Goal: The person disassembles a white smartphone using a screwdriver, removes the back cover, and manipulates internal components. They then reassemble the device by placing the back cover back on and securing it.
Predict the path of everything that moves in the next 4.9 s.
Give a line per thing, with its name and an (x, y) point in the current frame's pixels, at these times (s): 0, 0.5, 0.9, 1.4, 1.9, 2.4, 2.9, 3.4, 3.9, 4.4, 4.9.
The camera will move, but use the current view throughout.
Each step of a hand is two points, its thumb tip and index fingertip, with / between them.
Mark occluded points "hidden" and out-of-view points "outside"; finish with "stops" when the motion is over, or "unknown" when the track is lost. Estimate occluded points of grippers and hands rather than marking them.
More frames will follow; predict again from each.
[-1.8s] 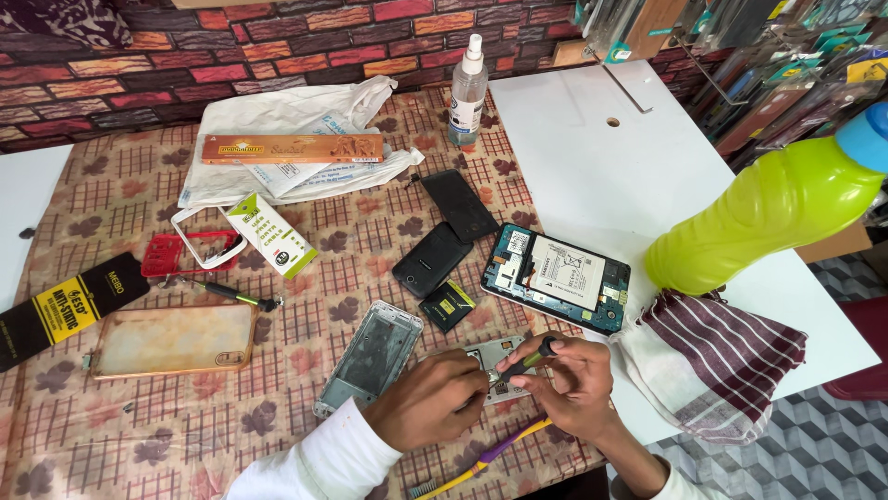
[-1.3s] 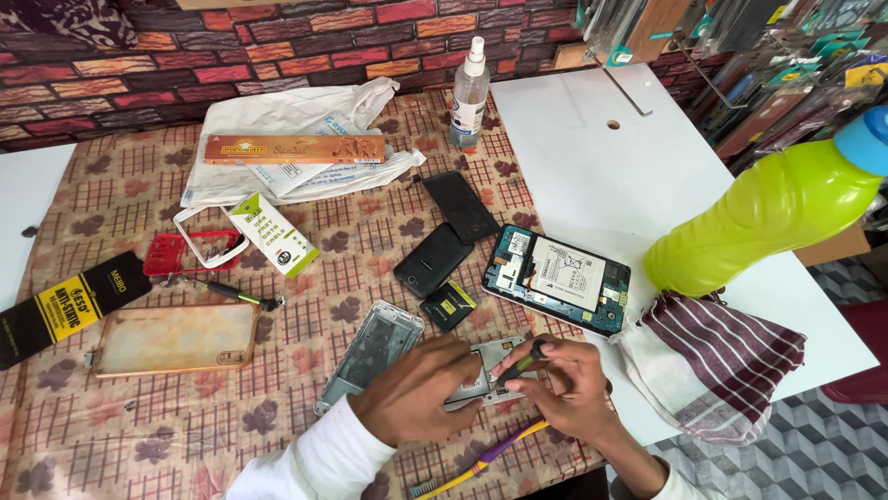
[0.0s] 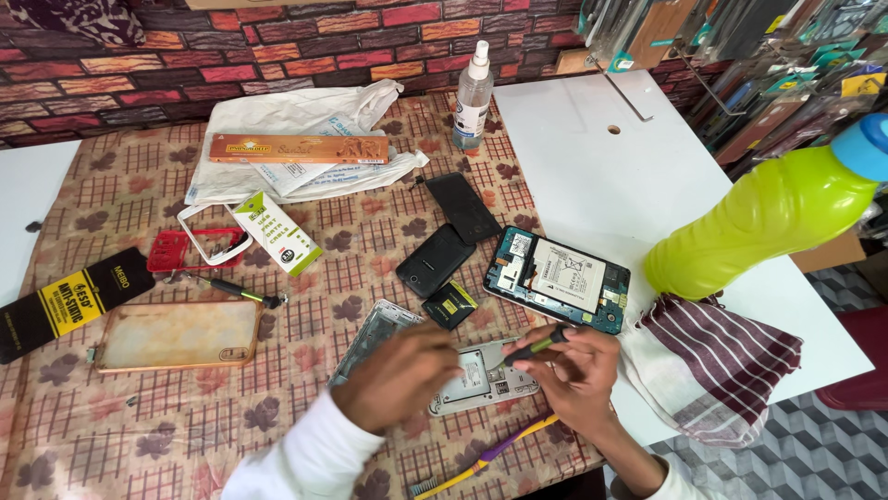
black and green precision screwdriver: (531, 349) (512, 316) (511, 320) (512, 320) (512, 323) (504, 323) (504, 324) (501, 327) (492, 332) (498, 324) (498, 328)
left hand: (459, 379)/(457, 371) (374, 368)/(362, 361) (360, 370)/(352, 366) (386, 346)/(383, 335) (438, 420)/(446, 350) (437, 420)/(447, 355) stops
right hand: (522, 364)/(564, 332) (506, 333)/(535, 299) (505, 337)/(534, 304) (506, 337)/(534, 304) (507, 338)/(537, 307) (501, 340)/(520, 308) (504, 336)/(521, 306) (493, 344)/(515, 310) (494, 342)/(493, 317) (494, 337)/(501, 306) (493, 345)/(502, 309)

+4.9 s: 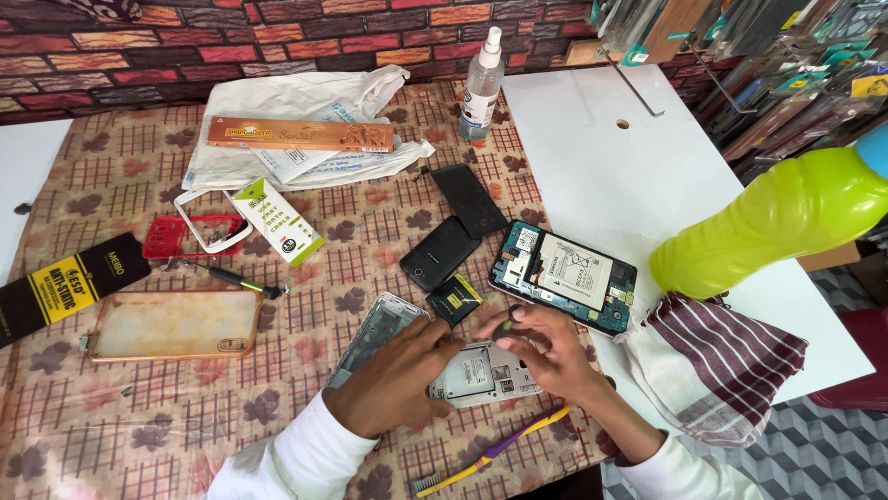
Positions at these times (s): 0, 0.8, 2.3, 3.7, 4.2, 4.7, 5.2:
black and green precision screwdriver: (506, 326) (508, 327) (508, 324) (530, 314) (515, 321) stops
left hand: (444, 421)/(458, 352) (444, 422)/(459, 349) (444, 423)/(460, 352) (484, 358)/(493, 344) (480, 364)/(485, 344) stops
right hand: (499, 343)/(512, 308) (500, 344)/(512, 311) (503, 347)/(520, 313) (520, 331)/(553, 296) (510, 339)/(534, 302) stops

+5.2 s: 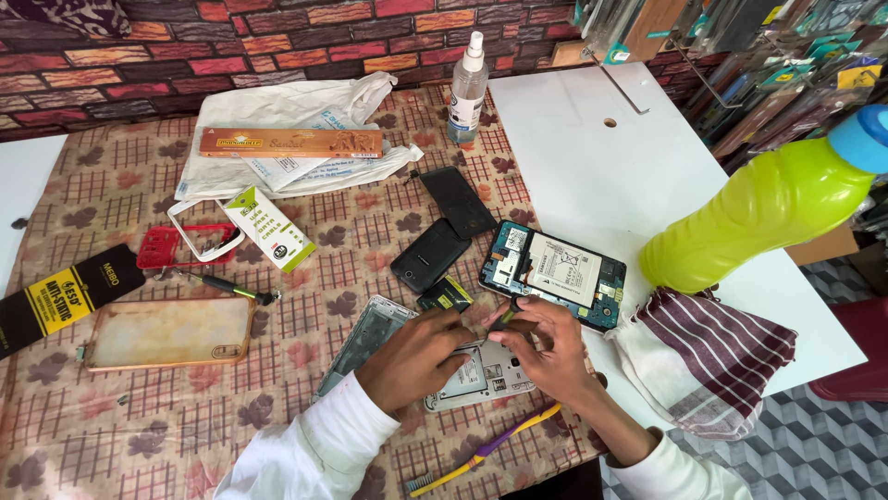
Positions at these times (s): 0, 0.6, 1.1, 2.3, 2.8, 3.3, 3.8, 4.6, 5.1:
black and green precision screwdriver: (502, 319) (504, 320) (503, 322) (504, 322) (510, 323) (518, 318) (507, 319) (456, 384) (455, 386)
left hand: (468, 361)/(473, 346) (467, 362)/(471, 345) (468, 361)/(470, 346) (468, 360)/(470, 347) (482, 364)/(481, 338) (425, 348)/(417, 343) (359, 353)/(354, 351) (413, 406)/(431, 351) (419, 418)/(433, 355)
right hand: (498, 333)/(521, 300) (498, 336)/(521, 303) (499, 336)/(520, 303) (500, 336)/(522, 306) (506, 335)/(539, 306) (507, 335)/(546, 300) (498, 340)/(531, 300) (456, 399)/(472, 368) (450, 402)/(466, 375)

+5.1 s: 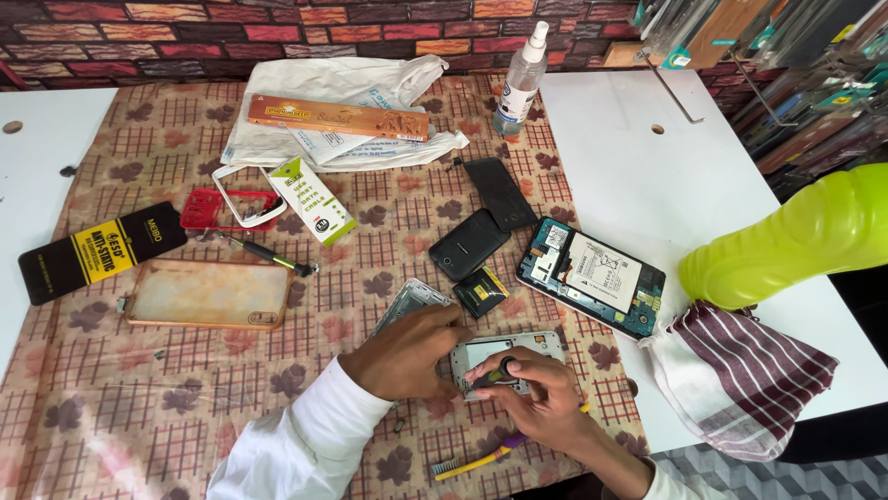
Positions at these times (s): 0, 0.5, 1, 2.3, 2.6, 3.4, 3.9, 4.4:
right hand: (484, 391)/(508, 367) (481, 391)/(499, 370) (470, 395)/(494, 375) (478, 395)/(490, 365) (473, 399)/(488, 379) (483, 397)/(501, 372) (471, 400)/(495, 370) (487, 397)/(499, 379)

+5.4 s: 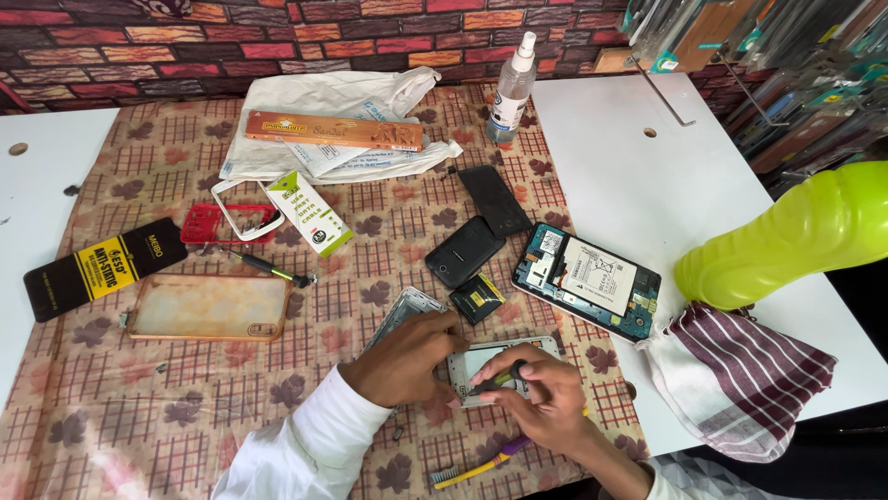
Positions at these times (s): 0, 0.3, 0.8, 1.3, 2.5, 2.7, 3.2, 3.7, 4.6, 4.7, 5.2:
black and green precision screwdriver: (498, 379) (493, 382) (497, 380) (524, 367) (500, 304) (486, 308) (477, 317) (474, 321) stops
left hand: (448, 406)/(465, 349) (446, 403)/(464, 350) (447, 407)/(465, 351) (472, 404)/(474, 369) (408, 324)/(405, 315) (430, 367)/(434, 323) (440, 403)/(449, 345) (443, 404)/(445, 351) stops
right hand: (491, 390)/(523, 366) (485, 397)/(511, 372) (487, 396)/(518, 369) (508, 383)/(558, 360) (491, 324)/(520, 287) (481, 327)/(506, 287) (472, 337)/(494, 301) (470, 337)/(489, 303) stops

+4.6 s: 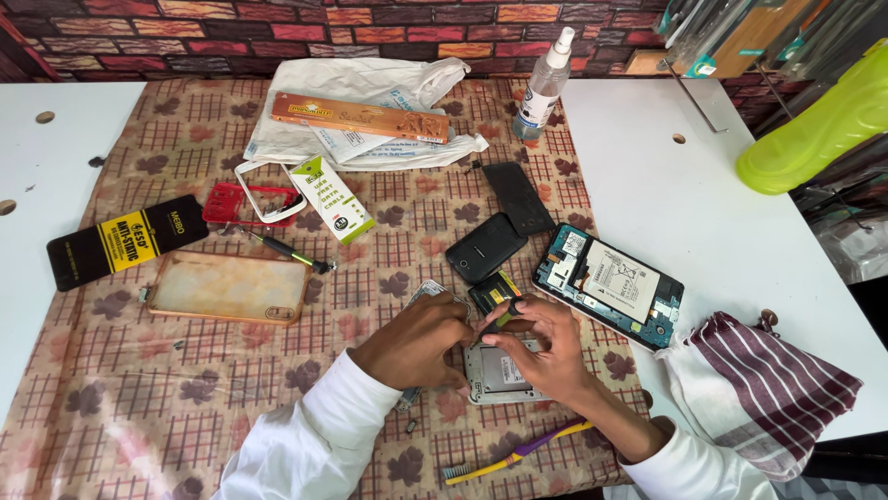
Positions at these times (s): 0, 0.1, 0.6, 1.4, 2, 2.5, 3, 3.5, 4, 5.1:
black and green precision screwdriver: (499, 319) (500, 319) (497, 323) (490, 328) (495, 312) (500, 316) (491, 330) (496, 320) (537, 284) (533, 288)
left hand: (458, 398)/(459, 351) (458, 398)/(460, 350) (458, 396)/(462, 348) (466, 393)/(463, 351) (466, 380)/(460, 351) (513, 433)/(518, 413) (518, 436)/(517, 420) (514, 435)/(512, 422) (507, 373)/(502, 361) (491, 336)/(488, 327)
right hand: (493, 340)/(518, 305) (494, 338)/(519, 304) (493, 340)/(517, 306) (477, 350)/(501, 314) (487, 334)/(508, 297) (490, 341)/(512, 296) (480, 355)/(499, 312) (494, 340)/(514, 303) (526, 298)/(570, 255) (525, 304)/(567, 252)

